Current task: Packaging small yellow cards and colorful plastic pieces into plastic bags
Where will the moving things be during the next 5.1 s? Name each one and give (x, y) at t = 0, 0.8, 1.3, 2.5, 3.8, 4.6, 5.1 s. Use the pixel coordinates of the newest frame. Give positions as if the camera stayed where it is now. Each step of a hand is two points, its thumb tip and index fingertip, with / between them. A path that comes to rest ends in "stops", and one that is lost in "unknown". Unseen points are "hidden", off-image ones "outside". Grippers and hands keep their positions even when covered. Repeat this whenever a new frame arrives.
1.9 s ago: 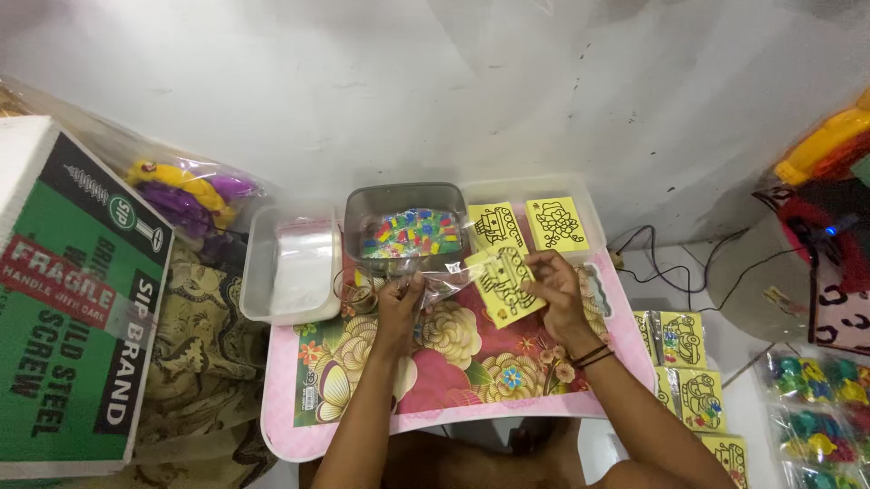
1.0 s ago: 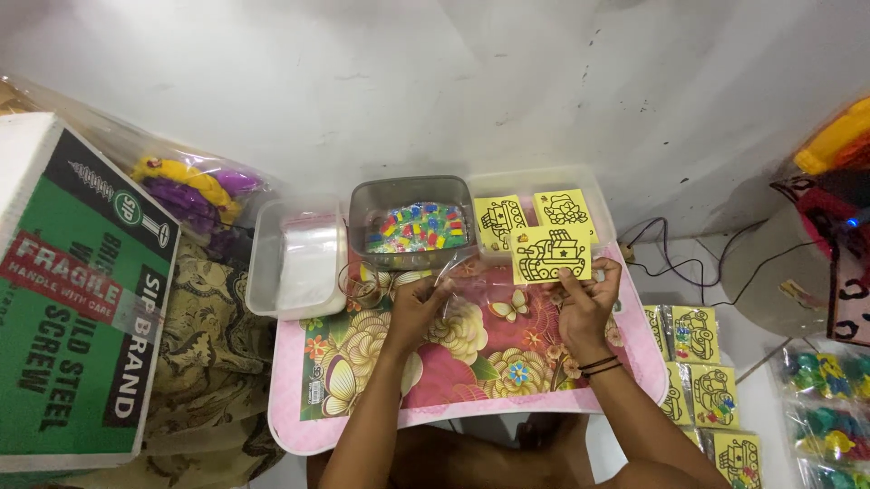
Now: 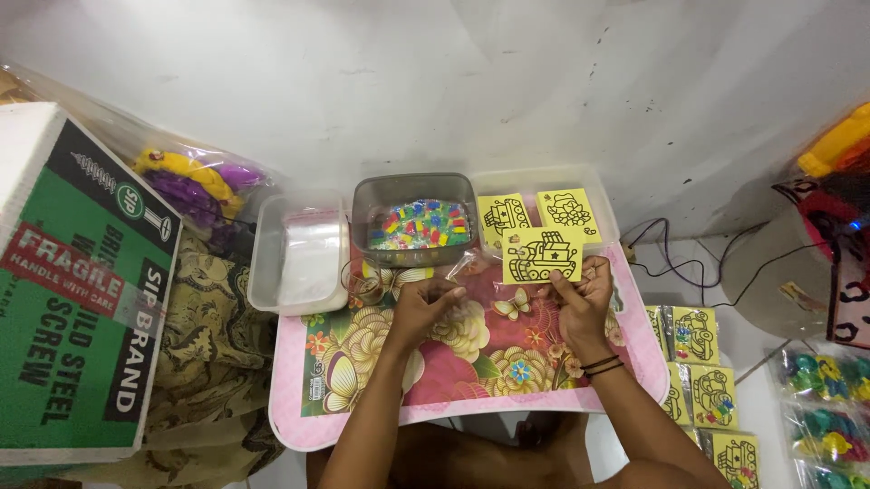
yellow card with tank drawing: (542, 255) (503, 278) (492, 277) (457, 296) (457, 296) (451, 294) (450, 295)
clear plastic bag: (472, 274) (499, 279) (496, 279) (476, 293) (476, 294) (464, 294) (464, 294)
right hand: (556, 272)/(583, 266) (549, 276)/(553, 272) (532, 283)/(532, 260) (514, 304)/(501, 285) (550, 283)/(539, 264) (486, 237)/(465, 217) (428, 217)/(422, 219)

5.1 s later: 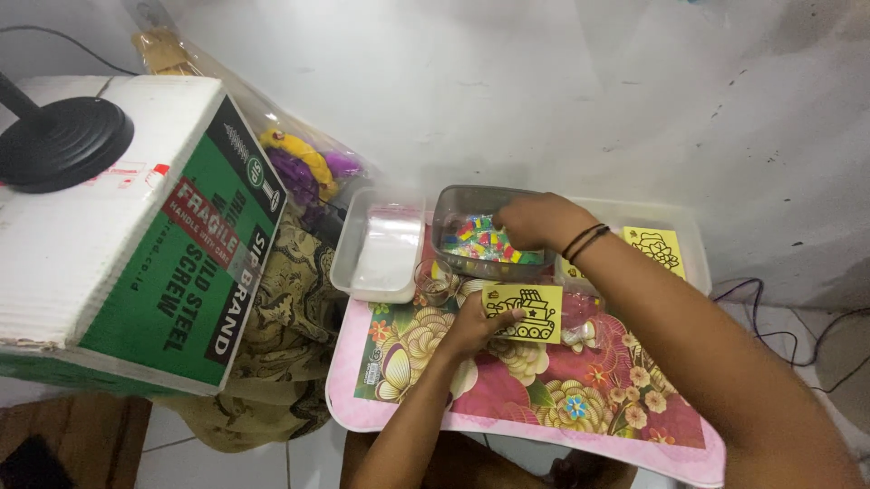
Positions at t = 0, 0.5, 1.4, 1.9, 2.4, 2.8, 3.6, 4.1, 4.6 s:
clear plastic bag: (537, 315) (535, 314) (531, 308) (536, 300) (540, 300) (540, 304) (542, 311) (540, 308) (532, 296)
small packet of colorful pieces: hidden hidden (562, 222) (614, 294) (569, 291) (536, 291) (536, 295) (531, 290) (523, 279)
left hand: (531, 315)/(526, 308) (529, 311)/(523, 305) (525, 305)/(519, 297) (522, 302)/(519, 292) (530, 304)/(524, 291) (530, 310)/(525, 297) (533, 297)/(530, 307) (525, 295)/(525, 302) (515, 278)/(515, 286)
right hand: (511, 231)/(503, 233) (484, 230)/(488, 225) (571, 231)/(563, 203) (631, 292)/(619, 283) (581, 295)/(588, 272) (569, 301)/(571, 267) (549, 299)/(544, 294) (555, 303)/(556, 298) (571, 300)/(556, 285)

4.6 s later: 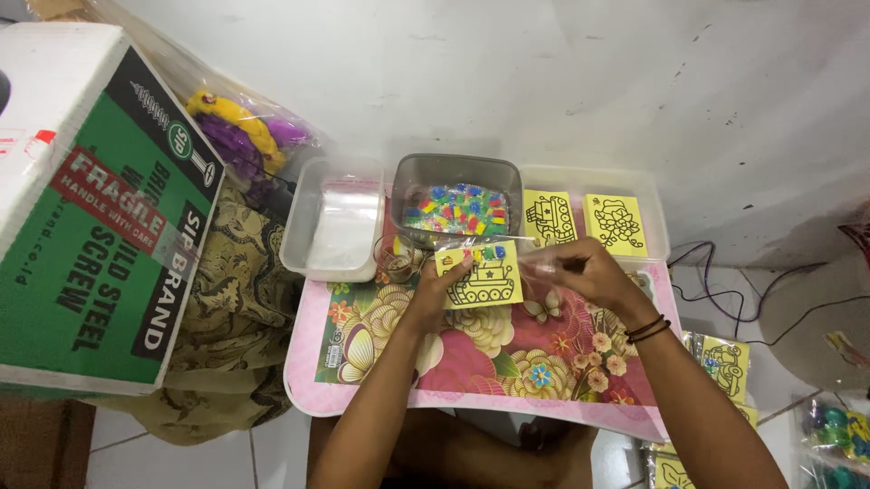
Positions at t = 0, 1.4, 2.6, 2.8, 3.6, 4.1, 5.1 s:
yellow card with tank drawing: (480, 274) (486, 283) stops
clear plastic bag: (496, 272) (502, 280) stops
small packet of colorful pieces: (487, 254) (495, 267) (506, 267) (505, 271) (505, 292) (494, 302) (493, 301)
left hand: (478, 253)/(478, 262) (487, 263)/(487, 270) (492, 271)/(495, 273) (497, 278)/(498, 278) (489, 278)/(489, 285) (494, 271)/(494, 278) (493, 268)/(486, 286)
right hand: (535, 273)/(519, 259) (517, 273)/(518, 270) (522, 273)/(526, 250) (520, 273)/(522, 264) (517, 296)/(512, 287) (508, 301)/(503, 266) (500, 289)/(507, 264)

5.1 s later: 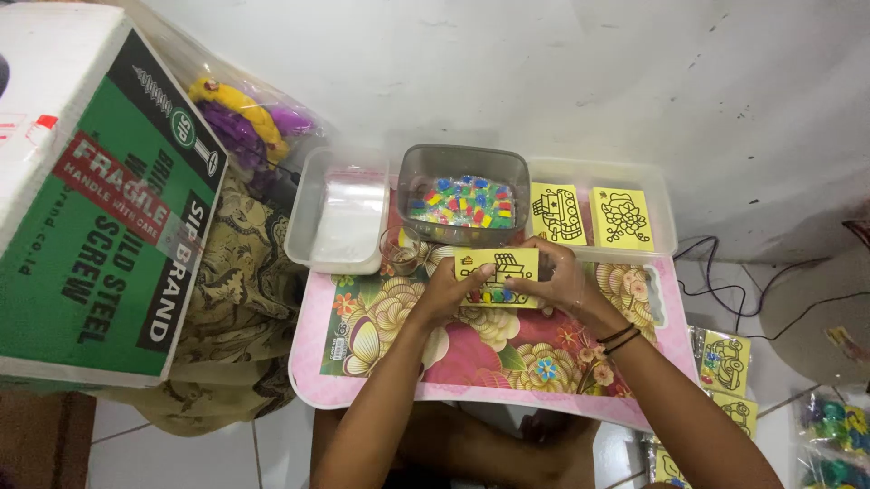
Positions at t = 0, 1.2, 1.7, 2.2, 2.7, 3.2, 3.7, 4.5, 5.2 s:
left hand: (502, 262)/(494, 279) (494, 256)/(482, 273) (482, 274)/(476, 281) (472, 289)/(470, 277) (479, 279)/(484, 278) (480, 290)/(484, 294) (486, 273)/(481, 268) (483, 256)/(488, 250) (495, 248)/(486, 260)
right hand: (507, 282)/(514, 258) (566, 206)/(562, 184) (444, 264)/(435, 257) (418, 278)/(386, 260) (422, 275)/(420, 273) (432, 272)/(423, 264) (420, 259)/(426, 255) (640, 200)/(645, 202) (541, 254)/(542, 241)

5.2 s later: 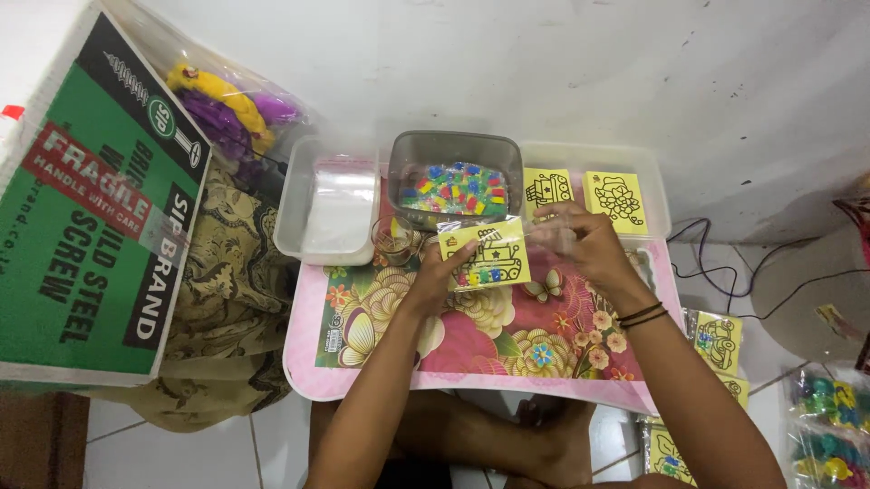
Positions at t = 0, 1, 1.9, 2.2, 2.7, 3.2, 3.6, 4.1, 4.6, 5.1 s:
yellow card with tank drawing: (485, 255) (483, 228) (487, 229) (490, 232) (489, 230) (488, 237) (485, 238) (487, 238) (493, 239) (497, 238)
clear plastic bag: (500, 251) (488, 216) (487, 217) (491, 220) (490, 218) (488, 224) (487, 225) (489, 225) (495, 225) (499, 226)
small packet of colorful pieces: (493, 274) (496, 245) (507, 240) (508, 243) (504, 242) (501, 249) (497, 250) (497, 252) (504, 252) (508, 251)
left hand: (485, 234)/(477, 247) (457, 221)/(476, 230) (464, 240)/(479, 238) (484, 247)/(489, 244) (483, 243)/(488, 238) (492, 249)/(489, 244) (487, 244)/(482, 243) (487, 243)/(482, 244) (462, 238)/(482, 238) (487, 236)/(499, 248)
right hand: (533, 240)/(533, 227) (564, 208)/(531, 224) (520, 253)/(515, 237) (522, 255)/(519, 240) (523, 255)/(515, 239) (516, 266)/(515, 246) (509, 268)/(506, 248) (500, 270)/(505, 253) (516, 251)/(515, 248) (517, 248)/(518, 249)

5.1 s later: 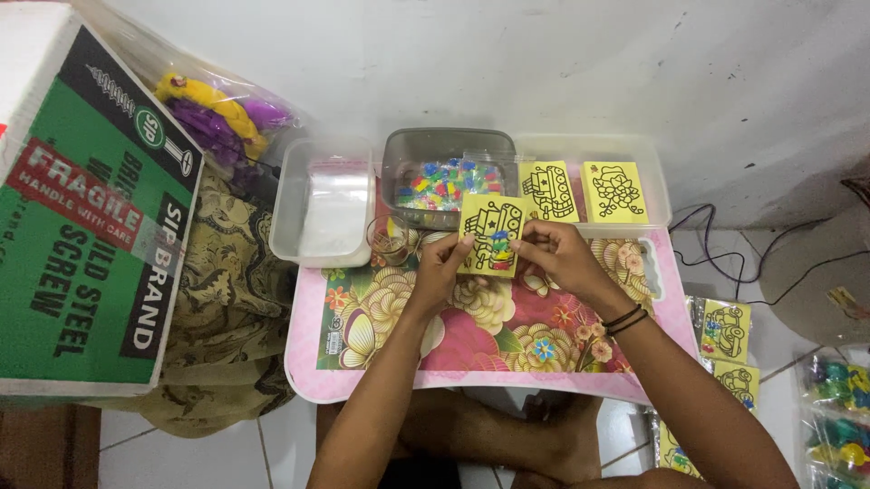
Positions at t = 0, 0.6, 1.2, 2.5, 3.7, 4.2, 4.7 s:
yellow card with tank drawing: (491, 235) (493, 236) (503, 247) (506, 265) (523, 244) (753, 229) (786, 294)
clear plastic bag: (492, 223) (496, 224) (507, 236) (505, 261) (523, 244) (753, 229) (786, 294)
small packet of colorful pieces: (502, 249) (506, 251) (514, 264) (517, 274) (536, 256) (776, 244) (798, 309)
left hand: (479, 234)/(492, 246) (478, 252)/(487, 231) (484, 251)/(487, 245) (466, 236)/(469, 240) (472, 241)/(477, 252) (483, 251)/(486, 266) (489, 261)/(489, 266)
right hand: (512, 245)/(513, 245) (517, 246)/(519, 247) (525, 243)/(529, 192) (516, 247)/(520, 244) (544, 231)/(550, 231) (787, 203)/(792, 189) (813, 282)/(819, 291)

